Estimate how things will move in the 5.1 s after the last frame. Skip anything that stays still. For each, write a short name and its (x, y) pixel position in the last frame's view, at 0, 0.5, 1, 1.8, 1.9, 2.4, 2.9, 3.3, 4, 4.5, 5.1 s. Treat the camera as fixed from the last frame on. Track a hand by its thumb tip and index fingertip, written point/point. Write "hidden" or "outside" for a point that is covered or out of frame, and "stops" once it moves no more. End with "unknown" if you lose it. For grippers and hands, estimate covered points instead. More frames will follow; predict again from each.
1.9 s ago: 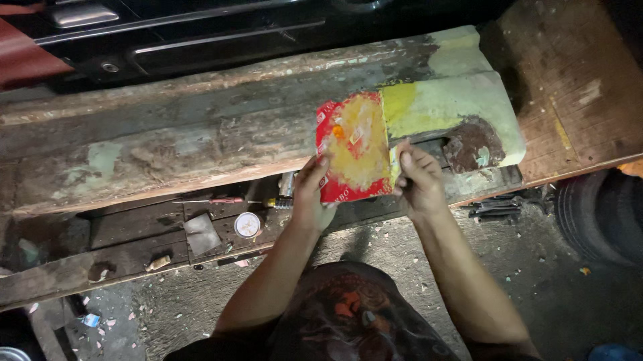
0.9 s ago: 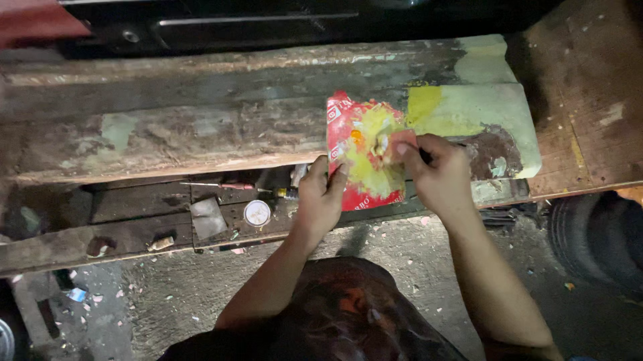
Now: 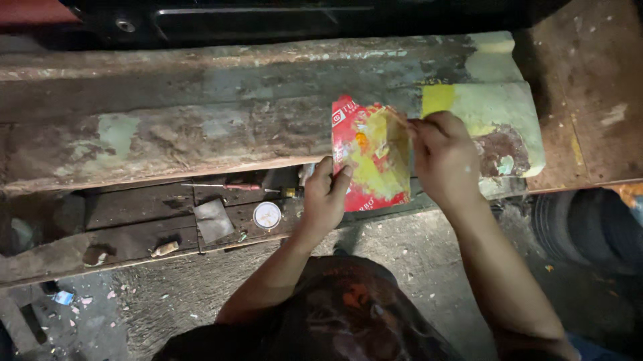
red mixing card with yellow putty: (370, 156) (350, 149) (341, 156) (358, 173) (361, 177) (372, 188) (399, 208) (413, 211) (443, 225) (451, 228) (465, 234)
small pink putty spreader: (402, 120) (378, 148) (349, 146) (388, 153) (400, 151) (390, 196) (440, 189) (443, 232) (480, 200) (495, 208) (502, 194)
left hand: (349, 168)/(348, 171) (325, 160)/(329, 160) (321, 163)/(326, 157) (333, 178)/(338, 176) (336, 182)/(341, 179) (348, 195)/(351, 190) (377, 213)/(380, 204) (393, 218)/(394, 212) (423, 232)/(423, 223) (430, 235)/(426, 236) (442, 240)/(442, 236)
right hand: (411, 131)/(411, 123) (393, 150)/(384, 142) (354, 160)/(354, 149) (400, 155)/(396, 151) (410, 152)/(407, 145) (403, 202)/(398, 201) (452, 198)/(447, 191) (454, 243)/(443, 236) (490, 219)/(487, 211) (507, 207)/(509, 200) (511, 191)/(513, 185)

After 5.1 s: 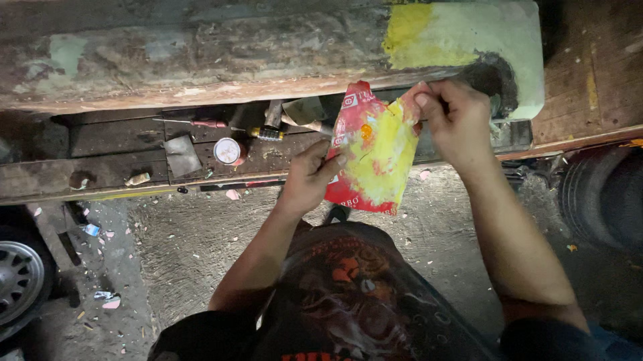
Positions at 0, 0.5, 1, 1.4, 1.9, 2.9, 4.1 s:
red mixing card with yellow putty: (372, 153) (370, 158) (361, 152) (354, 139) (331, 126) (249, 69) (263, 68)
small pink putty spreader: (412, 103) (407, 108) (391, 117) (377, 121) (347, 128) (286, 66) (279, 63)
left hand: (344, 158)/(347, 156) (342, 160)/(347, 156) (336, 158)/(341, 150) (332, 148)/(336, 141) (312, 127)/(317, 128) (225, 75)/(231, 76) (240, 69)/(252, 62)
right hand: (421, 99)/(425, 92) (419, 102)/(418, 96) (401, 111)/(402, 106) (387, 115)/(389, 109) (355, 124)/(354, 119) (288, 63)/(294, 61) (278, 49)/(288, 45)

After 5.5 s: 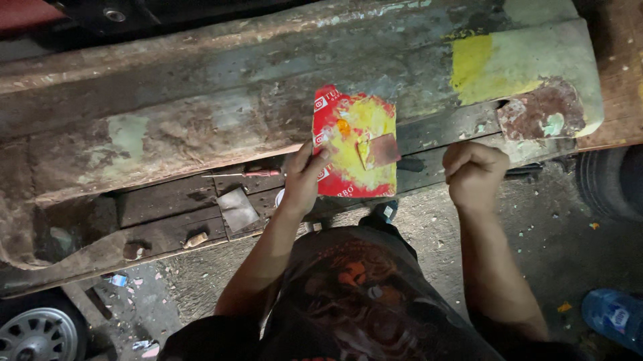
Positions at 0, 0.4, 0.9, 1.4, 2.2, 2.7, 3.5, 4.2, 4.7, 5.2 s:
red mixing card with yellow putty: (355, 144) (363, 142) (363, 144) (372, 149) (393, 161) (390, 160) (392, 157) (390, 161) (357, 149) (368, 156)
small pink putty spreader: (380, 150) (380, 150) (407, 149) (422, 157) (442, 167) (441, 180) (444, 160) (437, 173) (480, 149) (448, 142)
left hand: (327, 153)/(330, 139) (335, 151)/(338, 136) (335, 151)/(339, 140) (337, 153)/(351, 150) (355, 163)/(370, 163) (347, 163)/(359, 163) (352, 162)/(369, 142) (353, 164)/(371, 147) (324, 152)/(330, 141) (329, 164)/(340, 152)
right hand: (459, 161)/(451, 171) (415, 146)/(424, 141) (418, 150)/(417, 148) (437, 160)/(436, 155) (444, 170)/(451, 175) (442, 178)/(450, 183) (462, 158)/(436, 149) (440, 166)/(431, 166) (485, 159)/(477, 159) (467, 131)/(460, 131)

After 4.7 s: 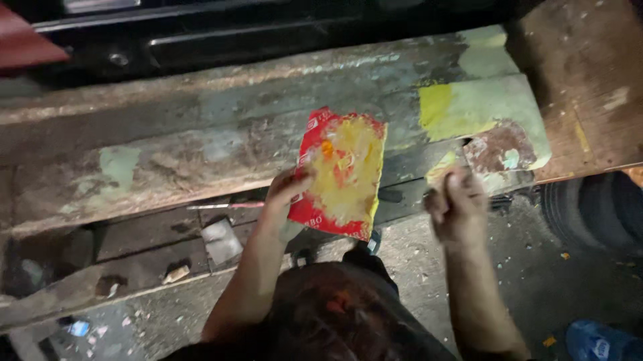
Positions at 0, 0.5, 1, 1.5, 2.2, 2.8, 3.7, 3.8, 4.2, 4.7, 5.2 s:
red mixing card with yellow putty: (340, 174) (350, 180) (350, 181) (355, 178) (363, 185) (363, 193) (362, 185) (362, 183) (362, 185) (359, 183) (361, 172)
small pink putty spreader: (444, 171) (417, 165) (413, 163) (418, 162) (406, 204) (428, 167) (423, 171) (421, 170) (418, 174) (413, 180) (408, 191)
left hand: (310, 177)/(316, 168) (315, 187)/(324, 177) (315, 187)/(324, 173) (323, 188)/(334, 176) (331, 190)/(353, 180) (331, 197)/(348, 185) (330, 187)/(344, 175) (328, 186)/(341, 174) (329, 187)/(340, 175) (327, 183)/(338, 174) (328, 177)/(340, 167)
right hand: (449, 181)/(442, 181) (431, 156)/(426, 156) (419, 153)/(413, 155) (428, 166)/(435, 162) (410, 194)/(423, 207) (442, 162)/(436, 164) (428, 166)/(428, 168) (427, 167)/(425, 166) (429, 169)/(423, 167) (419, 174)/(416, 174) (413, 189)/(414, 187)

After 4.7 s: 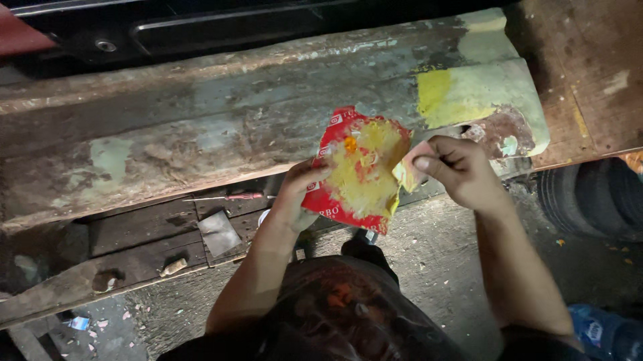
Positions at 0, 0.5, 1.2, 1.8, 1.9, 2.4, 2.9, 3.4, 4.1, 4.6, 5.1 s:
red mixing card with yellow putty: (358, 170) (359, 160) (344, 151) (354, 156) (352, 156) (344, 150) (350, 152) (341, 149) (351, 174) (342, 177) (365, 185)
small pink putty spreader: (413, 166) (407, 178) (414, 157) (402, 160) (403, 162) (402, 172) (407, 158) (395, 178) (368, 172) (360, 200) (396, 174)
left hand: (325, 171)/(336, 162) (326, 165)/(337, 155) (313, 163)/(315, 151) (325, 167)/(336, 159) (324, 167)/(333, 157) (315, 165)/(320, 153) (323, 165)/(329, 154) (318, 161)/(322, 149) (334, 188)/(337, 180) (327, 191)/(330, 186) (347, 197)/(349, 193)
right hand: (419, 160)/(416, 161) (413, 175)/(413, 173) (427, 149)/(420, 154) (412, 154)/(405, 156) (413, 156)/(406, 158) (412, 164)/(405, 169) (415, 153)/(420, 163) (400, 175)/(396, 173) (381, 186)/(374, 170) (378, 202)/(363, 199) (405, 172)/(405, 167)

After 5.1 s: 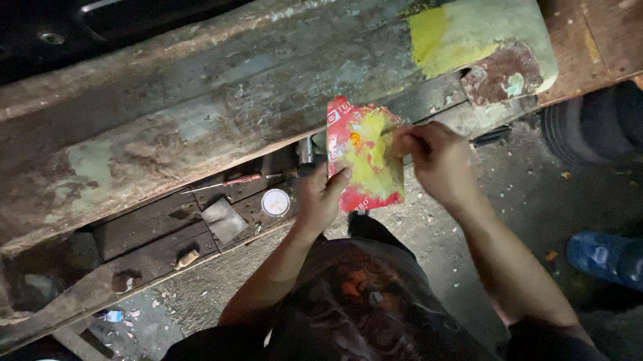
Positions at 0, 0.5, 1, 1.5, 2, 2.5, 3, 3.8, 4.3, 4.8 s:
red mixing card with yellow putty: (366, 156) (388, 142) (433, 133) (451, 127) (450, 121) (461, 121) (463, 126) (466, 133) (468, 133) (478, 139)
small pink putty spreader: (398, 141) (420, 147) (467, 116) (492, 89) (485, 122) (494, 119) (497, 120) (498, 96) (486, 120) (525, 87)
left hand: (347, 172)/(349, 167) (375, 159)/(375, 151) (422, 154)/(416, 145) (439, 150)/(435, 142) (443, 142)/(436, 139) (454, 141)/(448, 137) (452, 149)/(446, 142) (457, 155)/(454, 145) (460, 155)/(457, 144) (464, 163)/(457, 148)
right hand: (408, 138)/(407, 132) (428, 162)/(416, 151) (481, 113)/(475, 106) (500, 82)/(499, 76) (496, 114)/(493, 110) (511, 127)/(504, 117) (513, 110)/(510, 105) (506, 90)/(505, 85) (497, 110)/(492, 106) (541, 77)/(533, 81)

